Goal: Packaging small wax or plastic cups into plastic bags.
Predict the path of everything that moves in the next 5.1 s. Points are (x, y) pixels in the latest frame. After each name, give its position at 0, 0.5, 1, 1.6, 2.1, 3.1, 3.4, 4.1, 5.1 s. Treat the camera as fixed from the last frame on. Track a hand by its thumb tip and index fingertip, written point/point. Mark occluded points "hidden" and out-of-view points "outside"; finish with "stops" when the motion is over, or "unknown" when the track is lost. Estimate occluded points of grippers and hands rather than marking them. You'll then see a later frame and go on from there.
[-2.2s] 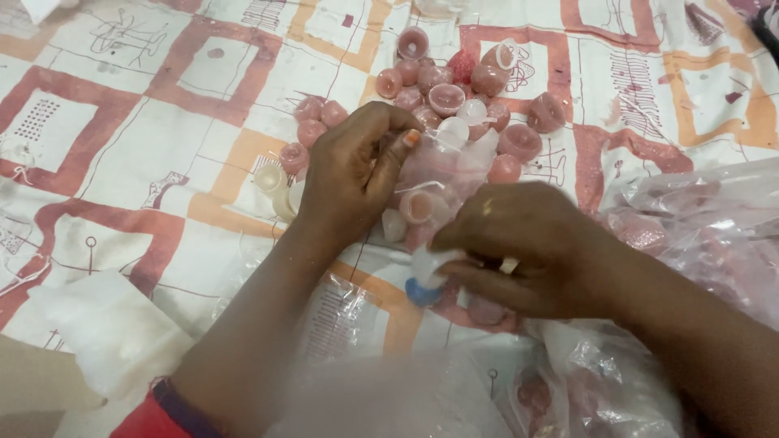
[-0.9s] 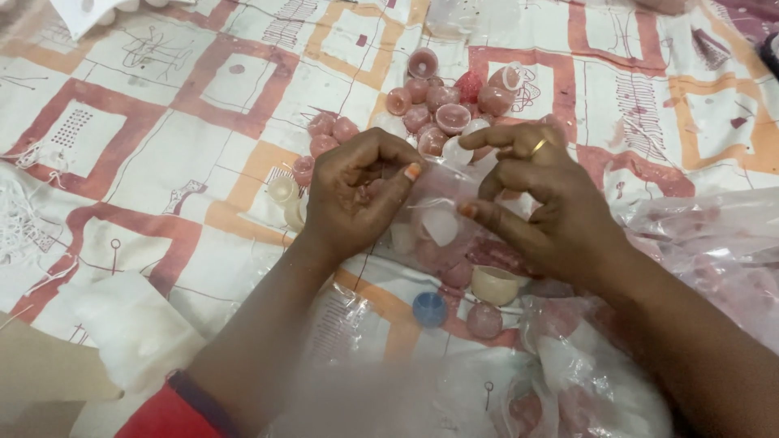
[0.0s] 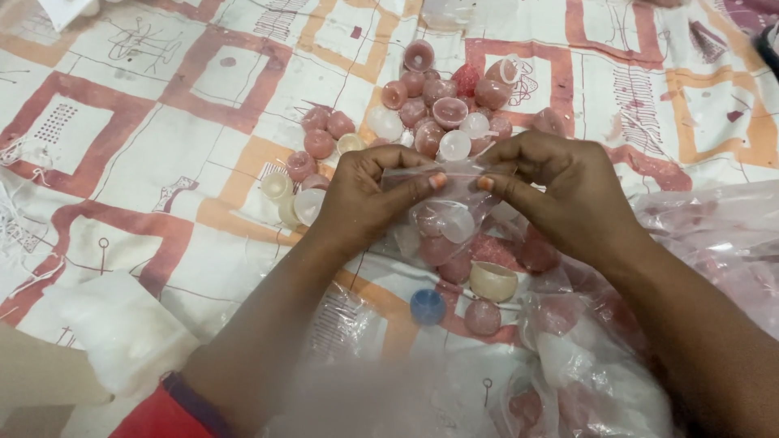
left hand: (437, 183)/(436, 177) (435, 175)/(435, 172) (428, 171)/(425, 172) (445, 190)/(441, 181) (450, 187)/(446, 180) (436, 178)/(436, 169) (429, 170)/(425, 162) (443, 186)/(443, 179) (453, 195)/(454, 191)
right hand: (487, 184)/(483, 160) (481, 186)/(492, 184) (493, 188)/(508, 193) (483, 193)/(480, 187) (484, 194)/(488, 192) (479, 188)/(484, 184) (482, 189)/(489, 189) (476, 196)/(479, 192) (474, 199)/(474, 197)

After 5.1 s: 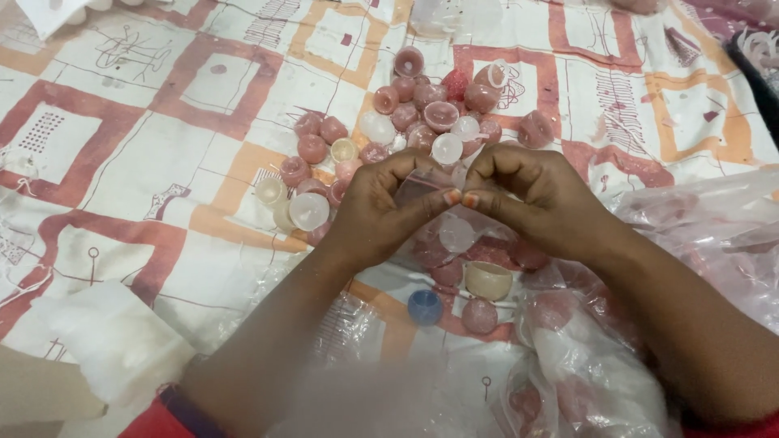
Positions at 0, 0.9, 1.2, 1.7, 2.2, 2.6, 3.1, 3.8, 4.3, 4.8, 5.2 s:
clear zip bag of pink and white cups: (443, 229) (442, 221) (441, 221) (571, 204) (698, 348) (698, 348) (698, 348) (698, 348) (698, 348) hidden hidden
crinkled clear zip bag: hidden hidden hidden hidden hidden hidden (480, 302) (485, 237) (470, 190) (447, 231) (429, 231)
white wax cup: (456, 235) (453, 233) (453, 230) (586, 241) (692, 373) stops
left hand: (450, 197)/(451, 192) (441, 188)/(434, 186) (438, 186)/(434, 184) (400, 150)/(427, 161) (412, 160)/(435, 173) (401, 165)/(430, 174) (403, 155)/(441, 170) (440, 226)/(441, 166) (440, 204)/(422, 136) (423, 187)/(422, 172) (425, 174)/(423, 161)
right hand: (471, 200)/(471, 198) (469, 194)/(487, 198) (469, 197)/(495, 202) (657, 171)/(661, 186) outside (610, 388)/(594, 308) (530, 271)/(540, 258) (525, 182)/(507, 164) (509, 173)/(506, 157) (484, 196)/(469, 133) (474, 201)/(473, 196)

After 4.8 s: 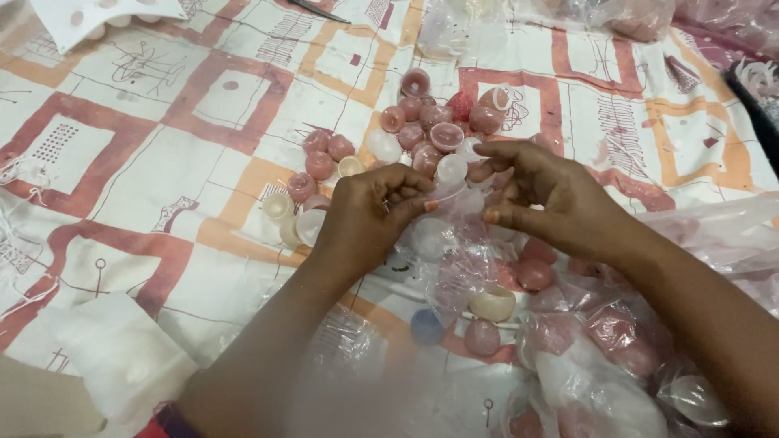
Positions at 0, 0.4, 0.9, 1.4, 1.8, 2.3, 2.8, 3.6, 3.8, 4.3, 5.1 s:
crinkled clear zip bag: (453, 249) (435, 250) (409, 244) (405, 253) (409, 247) (412, 253) (433, 284) (463, 287) (456, 286) (442, 283) (443, 294)
blue wax cup: (427, 326) (427, 326) (427, 326) (427, 326) (427, 326) (423, 334) (460, 219) (469, 242) (458, 243) (431, 248) (422, 289)
left hand: (429, 205)/(428, 190) (432, 193)/(431, 180) (402, 187)/(404, 184) (415, 202)/(407, 180) (386, 182)/(406, 188) (401, 217)/(413, 204) (420, 245)/(438, 235) (437, 248)/(437, 252) (433, 254)/(437, 240) (418, 234)/(417, 231) (419, 249)/(424, 248)
right hand: (491, 215)/(477, 153) (481, 220)/(479, 215) (473, 318)/(470, 312) (453, 304)/(446, 284) (461, 310)/(441, 285) (449, 365)/(415, 320) (463, 217)/(445, 211) (472, 228)/(479, 229) (470, 219)/(470, 217) (466, 246)/(479, 230) (524, 235)/(554, 243)

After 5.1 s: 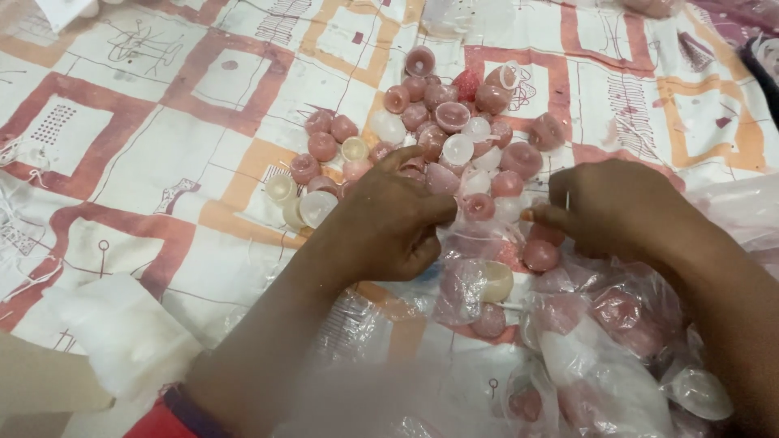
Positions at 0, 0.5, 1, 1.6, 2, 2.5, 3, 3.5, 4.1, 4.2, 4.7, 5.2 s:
crinkled clear zip bag: (450, 274) (450, 275) (454, 274) (459, 274) (461, 275) (456, 274) (442, 264) (443, 260) (447, 264) (446, 267) (446, 264) (453, 266)
pink wax cup: (508, 184) (508, 184) (508, 184) (507, 169) (470, 205) (462, 252) (457, 256) (457, 255) (461, 261) stops
dark pink wax cup: (547, 231) (510, 215) (511, 248) (511, 248) (511, 248) hidden hidden hidden hidden hidden hidden hidden
left hand: (426, 229)/(431, 228) (425, 227)/(428, 227) (425, 235)/(423, 229) (429, 241)/(430, 229) (434, 240)/(437, 228) (423, 235)/(423, 226) (385, 171)/(364, 134) (396, 196)/(423, 162) (412, 197)/(417, 172) (413, 216)/(428, 167) (405, 202)/(404, 165) (463, 202)/(475, 170)
right hand: (532, 216)/(563, 224) (531, 197)/(547, 205) (541, 185)/(538, 172) (498, 180)/(515, 156) (490, 209)/(467, 192) (479, 239)/(480, 241) (486, 245)/(480, 232) (480, 249)/(480, 239) (483, 255)/(484, 244) (484, 258)/(487, 247) (484, 264)/(487, 253) (488, 244)/(472, 234)

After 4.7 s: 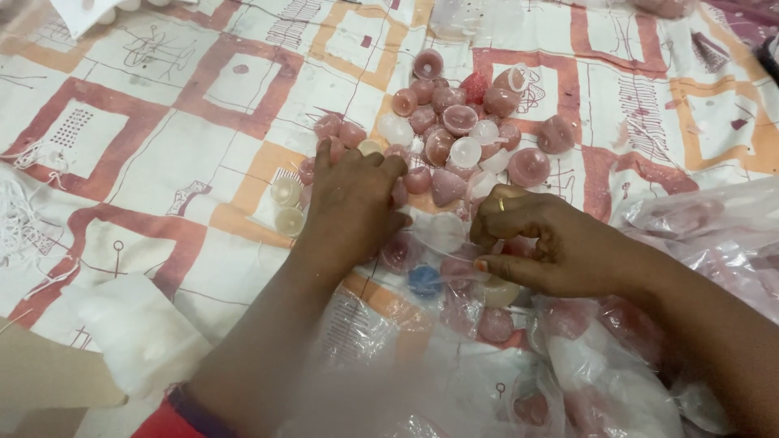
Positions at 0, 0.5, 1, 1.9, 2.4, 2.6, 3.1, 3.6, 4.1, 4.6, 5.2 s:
crinkled clear zip bag: (443, 270) (450, 272) (443, 266) (436, 252) (434, 246) (439, 243) (443, 247) (440, 245) (441, 248) (443, 249) (442, 258)
pink wax cup: (456, 270) (457, 269) (455, 278) (450, 295) stops
pink wax cup: hidden (460, 193) (449, 257) (443, 264) (440, 267) (444, 261) (447, 263) stops
left hand: (402, 206)/(401, 169) (457, 208)/(471, 175) (450, 211)/(452, 208) (374, 180)/(370, 164) (391, 179)/(369, 160) (435, 173)/(434, 167) (384, 188)/(370, 167) (416, 163)/(408, 161) (433, 218)/(424, 206) (432, 217)/(430, 213) (448, 226)/(445, 218)
right hand: (481, 270)/(484, 258) (484, 249)/(469, 239) (483, 238)/(477, 226) (487, 238)/(481, 231) (489, 226)/(485, 220) (487, 216)/(486, 210) (484, 231)/(482, 223) (482, 224)/(480, 216) (485, 220)/(485, 205) (484, 225)/(483, 220) (475, 229)/(472, 227)

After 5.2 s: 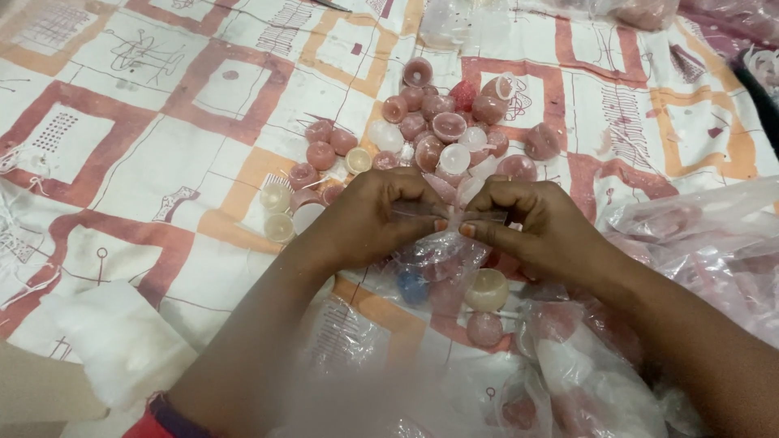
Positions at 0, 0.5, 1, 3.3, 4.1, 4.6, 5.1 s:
crinkled clear zip bag: (436, 260) (437, 258) (437, 259) (434, 247) (442, 271) (449, 292) (440, 278)
blue wax cup: (413, 286) (412, 287) (412, 287) (408, 267) (411, 292) (414, 314) (418, 303)
pink wax cup: (447, 296) (447, 294) (447, 294) (438, 280) (443, 304) (447, 326) (451, 314)
pink wax cup: (443, 268) (442, 267) (441, 268) hidden hidden (441, 293) (442, 280)
left hand: (442, 228)/(439, 220) (439, 226)/(435, 217) (444, 221)/(443, 199) (412, 223)/(430, 202) unknown
right hand: (469, 231)/(466, 229) (473, 228)/(489, 232) (476, 228)/(493, 231) unknown

